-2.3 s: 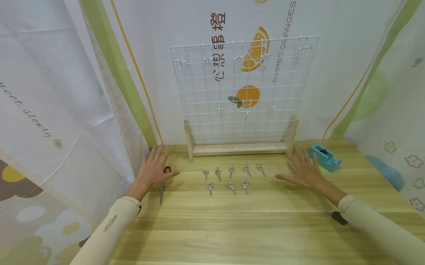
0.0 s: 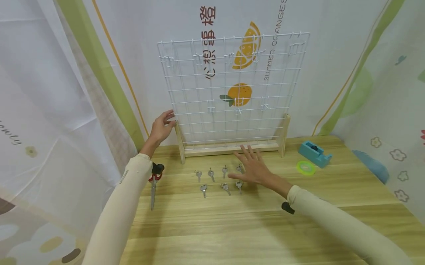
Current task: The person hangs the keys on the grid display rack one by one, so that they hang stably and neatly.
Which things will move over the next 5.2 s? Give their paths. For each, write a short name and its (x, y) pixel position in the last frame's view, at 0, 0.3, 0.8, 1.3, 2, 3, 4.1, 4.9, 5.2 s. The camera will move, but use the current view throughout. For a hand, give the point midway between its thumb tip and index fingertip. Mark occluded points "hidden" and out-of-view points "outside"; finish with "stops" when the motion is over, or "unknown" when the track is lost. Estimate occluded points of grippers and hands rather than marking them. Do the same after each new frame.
silver key with ring: (199, 175) (199, 175) (199, 175) (199, 175) (199, 175) (198, 176) (188, 148) (176, 113) (172, 95)

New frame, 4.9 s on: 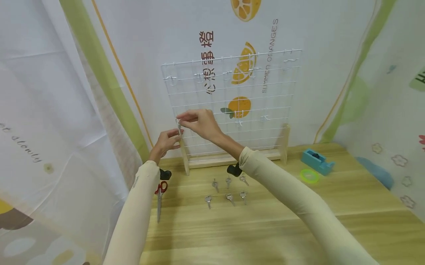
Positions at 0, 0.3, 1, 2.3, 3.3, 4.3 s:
silver key with ring: (179, 127) (175, 111) (164, 92) (171, 87) stops
right hand: (178, 121) (173, 102) (160, 79) (173, 84) (185, 107) (204, 143)

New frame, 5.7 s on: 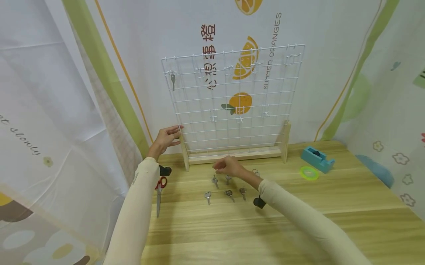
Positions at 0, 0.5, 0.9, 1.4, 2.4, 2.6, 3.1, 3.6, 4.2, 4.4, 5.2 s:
silver key with ring: (215, 181) (215, 181) (214, 183) (214, 185) (209, 167) (207, 157) (205, 138) (201, 117) (201, 87) (199, 84) (201, 81)
right hand: (215, 171) (213, 176) (213, 177) (212, 179) (208, 160) (206, 152) (204, 130) (201, 108) (201, 76) (199, 71) (201, 69)

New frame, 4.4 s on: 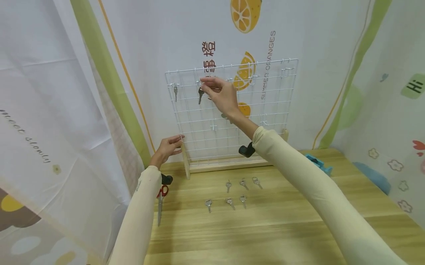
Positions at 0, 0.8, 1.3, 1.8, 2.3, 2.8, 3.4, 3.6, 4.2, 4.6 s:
right hand: (200, 83) (202, 81) (202, 83) (206, 91) (213, 101) (220, 114) (228, 134) (230, 143) (232, 163) (231, 170)

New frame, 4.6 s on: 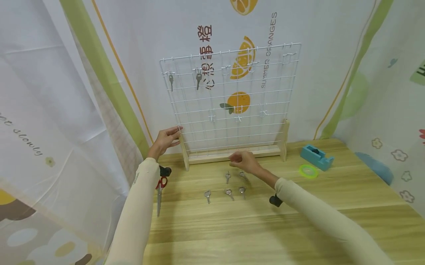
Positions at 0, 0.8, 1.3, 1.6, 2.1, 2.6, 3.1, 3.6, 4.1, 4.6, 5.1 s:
silver key with ring: (228, 177) (228, 177) (227, 178) (227, 178) (230, 171) (229, 153) (230, 131) (230, 106) (231, 81) (228, 78) (226, 77)
right hand: (230, 163) (227, 173) (228, 173) (229, 174) (231, 167) (230, 150) (231, 123) (231, 96) (232, 72) (229, 67) (228, 68)

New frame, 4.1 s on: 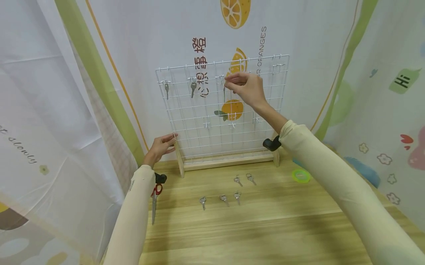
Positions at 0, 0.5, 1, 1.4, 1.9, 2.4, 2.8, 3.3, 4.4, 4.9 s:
right hand: (225, 81) (222, 76) (221, 77) (223, 83) (225, 95) (227, 112) (231, 130) (238, 155) (239, 176) (236, 178)

